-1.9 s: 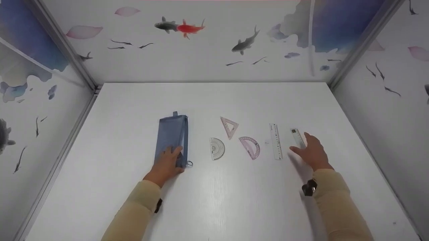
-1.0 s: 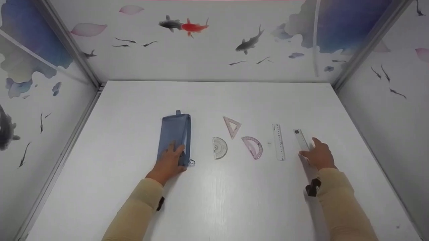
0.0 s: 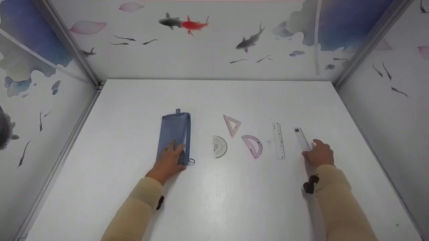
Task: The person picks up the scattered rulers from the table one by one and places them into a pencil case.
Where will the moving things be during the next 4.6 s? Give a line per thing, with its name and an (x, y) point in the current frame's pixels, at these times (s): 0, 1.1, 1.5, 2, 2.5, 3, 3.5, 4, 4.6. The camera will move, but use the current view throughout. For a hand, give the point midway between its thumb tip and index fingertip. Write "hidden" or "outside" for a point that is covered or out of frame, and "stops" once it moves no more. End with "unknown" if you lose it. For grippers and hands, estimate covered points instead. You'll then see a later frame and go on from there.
clear ruler with dark square logo: (306, 146) (307, 146) (307, 147) (311, 145) (312, 144) (306, 140) (295, 134) (283, 129) (272, 127)
right hand: (311, 147) (313, 149) (311, 150) (314, 150) (314, 148) (308, 143) (297, 136) (285, 132) (274, 129)

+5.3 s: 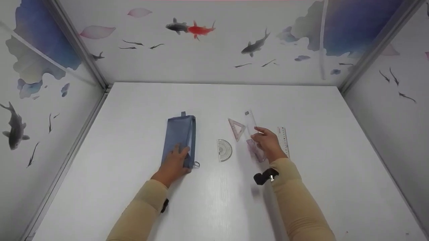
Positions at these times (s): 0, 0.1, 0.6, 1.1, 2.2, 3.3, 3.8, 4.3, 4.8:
clear ruler with dark square logo: (253, 130) (250, 130) (236, 132) (222, 134) (201, 139) (191, 142) (189, 142) (187, 143) (185, 143)
right hand: (256, 133) (253, 133) (239, 136) (227, 138) (206, 143) (197, 141) (196, 140) (194, 141) (192, 143)

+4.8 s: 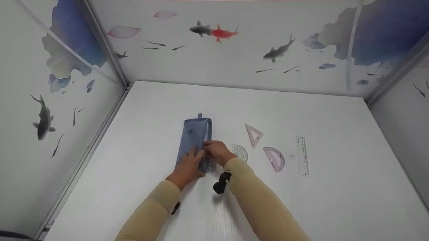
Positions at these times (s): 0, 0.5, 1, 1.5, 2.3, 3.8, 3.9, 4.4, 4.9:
right hand: (207, 147) (207, 147) (212, 144) (221, 141) (229, 136) (252, 134) (255, 135) (265, 135) (279, 137)

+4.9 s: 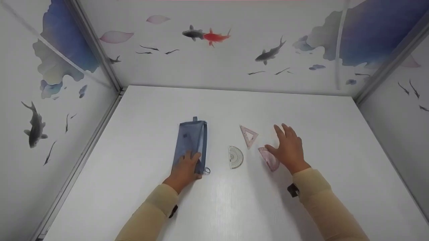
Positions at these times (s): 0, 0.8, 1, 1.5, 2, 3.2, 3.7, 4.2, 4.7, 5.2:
right hand: (273, 137) (289, 140) (291, 142) (296, 145) (298, 147) (300, 153) (300, 154) stops

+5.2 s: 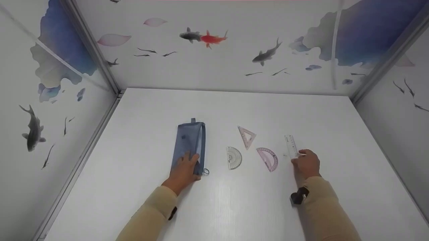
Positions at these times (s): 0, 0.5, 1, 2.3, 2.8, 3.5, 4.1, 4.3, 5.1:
clear ruler with black scale markings: (294, 153) (293, 153) (293, 152) (280, 141) (270, 139) (254, 138) (239, 140) (234, 140) (221, 141)
right hand: (298, 157) (298, 156) (297, 153) (284, 143) (275, 142) (258, 141) (243, 143) (239, 143) (224, 142)

